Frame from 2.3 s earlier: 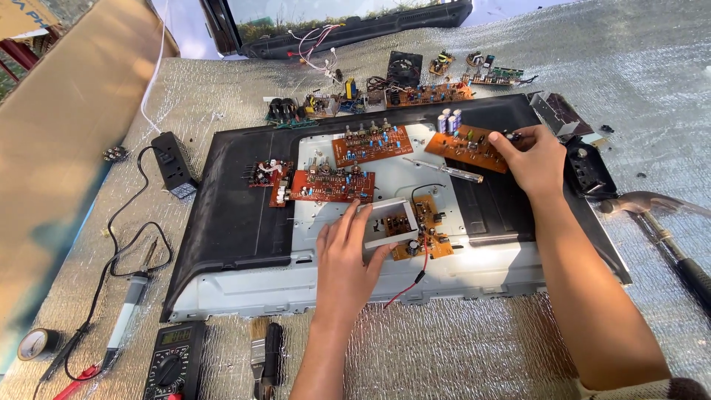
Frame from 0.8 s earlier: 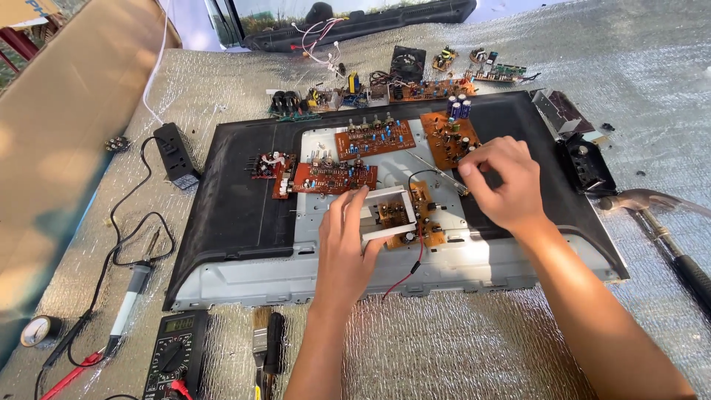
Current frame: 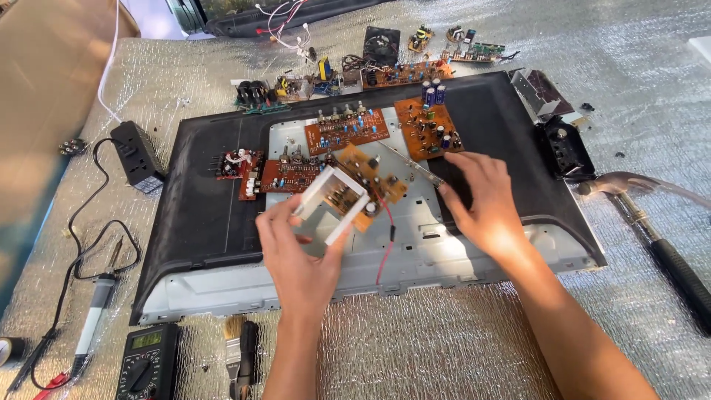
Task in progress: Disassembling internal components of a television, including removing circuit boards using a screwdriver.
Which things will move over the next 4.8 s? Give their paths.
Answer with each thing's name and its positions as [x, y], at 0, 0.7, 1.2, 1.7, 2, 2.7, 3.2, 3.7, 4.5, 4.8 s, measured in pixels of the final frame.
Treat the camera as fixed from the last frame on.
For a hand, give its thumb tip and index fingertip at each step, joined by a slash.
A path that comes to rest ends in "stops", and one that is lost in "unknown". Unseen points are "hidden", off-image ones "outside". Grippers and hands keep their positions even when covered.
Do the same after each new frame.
circuit board with U-shaped heatsink and red wire: [348, 194] [410, 205] [420, 203] [418, 203] [409, 202] [394, 203] [389, 201] [382, 197] [380, 187] [381, 187]
clear tester screwdriver: [420, 170] [432, 173] [438, 166] [437, 166] [438, 168] [496, 157] [500, 165] [489, 169] [466, 169] [434, 147]
left hand: [345, 228]/[297, 198] [432, 244]/[396, 214] [412, 246]/[407, 212] [411, 244]/[409, 212] [395, 238]/[401, 210] [395, 240]/[355, 191] [377, 237]/[347, 186] [373, 225]/[327, 183] [364, 215]/[339, 174] [363, 215]/[343, 176]
right hand: [443, 184]/[446, 155] [454, 184]/[450, 174] [462, 180]/[455, 170] [455, 175]/[453, 170] [457, 182]/[454, 170] [535, 147]/[530, 134] [487, 170]/[496, 146] [493, 169]/[493, 155] [482, 168]/[484, 157] [443, 143]/[447, 117]

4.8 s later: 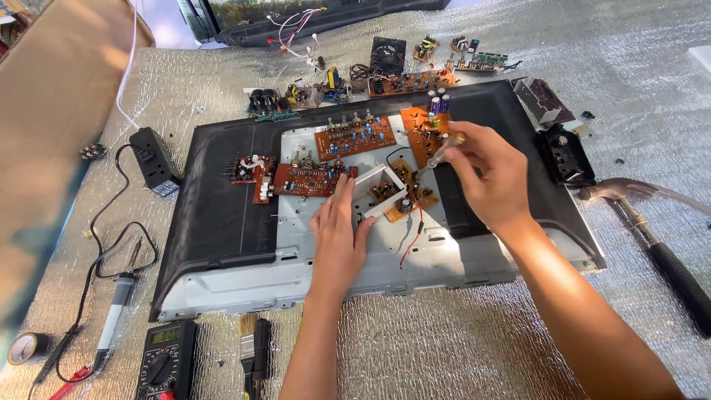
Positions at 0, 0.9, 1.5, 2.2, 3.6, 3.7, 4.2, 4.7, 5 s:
clear tester screwdriver: [440, 154] [401, 148] [399, 149] [401, 147] [388, 160] stops
left hand: [371, 217]/[352, 180] [370, 217]/[356, 187] [371, 216]/[357, 186] [369, 215]/[356, 186] [370, 215]/[353, 185] [370, 214]/[354, 187] [367, 214]/[366, 192] [368, 214]/[374, 204] [367, 214]/[374, 203]
right hand: [448, 149]/[452, 125] [407, 136]/[394, 123] [402, 141]/[396, 127] [410, 136]/[410, 121] [385, 147]/[384, 139] [387, 150]/[386, 141] [383, 155]/[387, 143] [381, 147]/[386, 138] [387, 142]/[376, 135]

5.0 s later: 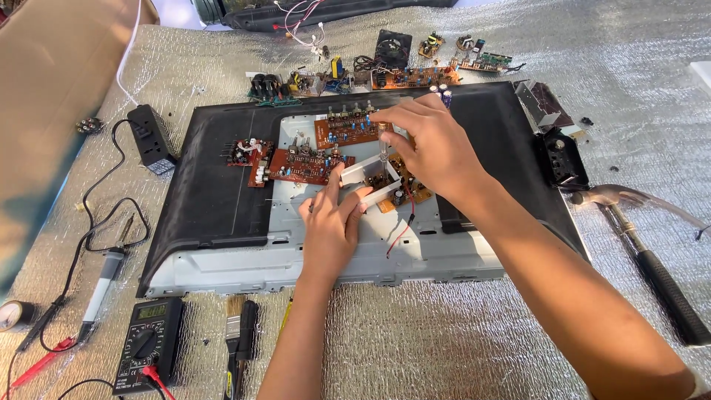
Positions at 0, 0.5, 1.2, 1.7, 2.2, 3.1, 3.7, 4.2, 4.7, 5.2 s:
right hand: [387, 133]/[377, 124] [388, 138]/[377, 123] [392, 143]/[395, 138] [381, 167]/[387, 144] [385, 151]/[389, 136] [379, 161]/[381, 149] [382, 158]/[391, 152] [380, 164]/[383, 157] [373, 156]/[379, 149] [376, 161]/[377, 151]

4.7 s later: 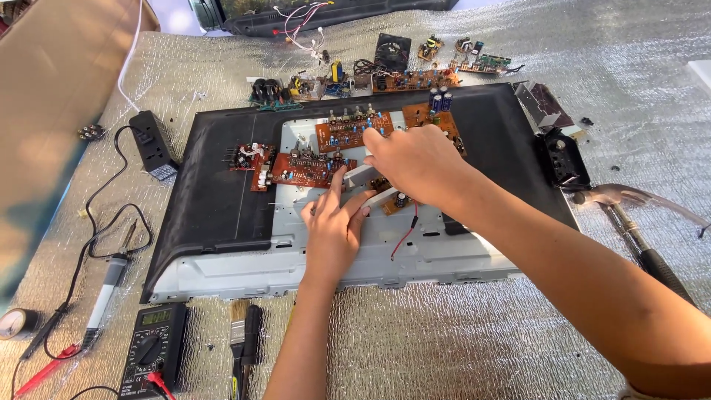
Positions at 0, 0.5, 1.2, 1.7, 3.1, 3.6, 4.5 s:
right hand: [376, 158]/[382, 151] [379, 163]/[380, 153] [388, 135]/[389, 132] [377, 159]/[377, 158] [393, 167]/[396, 156] [401, 167]/[398, 158] [391, 156]/[397, 150]

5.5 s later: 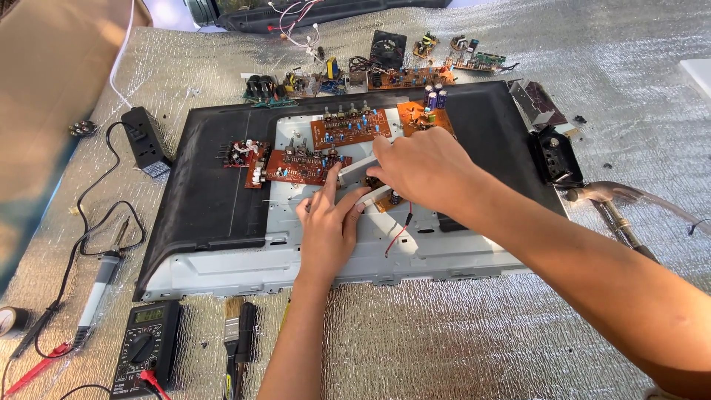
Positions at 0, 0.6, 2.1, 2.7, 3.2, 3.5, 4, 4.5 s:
right hand: [383, 166]/[389, 151] [386, 162]/[388, 150] [392, 178]/[382, 173] [382, 162]/[378, 157] [389, 142]/[392, 136] [395, 150]/[394, 144] [393, 150]/[395, 149] [386, 173]/[387, 161]

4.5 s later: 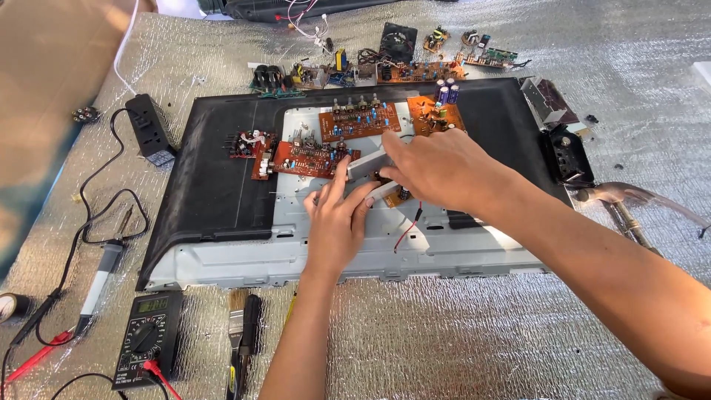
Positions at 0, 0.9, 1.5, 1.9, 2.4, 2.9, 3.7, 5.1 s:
circuit board with U-shaped heatsink and red wire: [382, 182] [389, 178] [384, 178] [387, 178] [392, 178] [418, 170] [398, 180] [392, 180]
clear tester screwdriver: hidden hidden hidden hidden hidden [527, 126] [428, 160] hidden
left hand: [370, 200]/[377, 188] [369, 199]/[379, 189] [370, 199]/[378, 188] [370, 200]/[378, 189] [371, 201]/[381, 190] [354, 209]/[401, 197] [358, 216]/[388, 199] [372, 201]/[377, 200]
right hand: [397, 166]/[398, 154] [413, 160]/[407, 148] [393, 157]/[398, 147] [392, 149]/[405, 138] [411, 140]/[421, 138] [576, 125]/[564, 133] [421, 168]/[435, 161] [397, 149]/[422, 154]

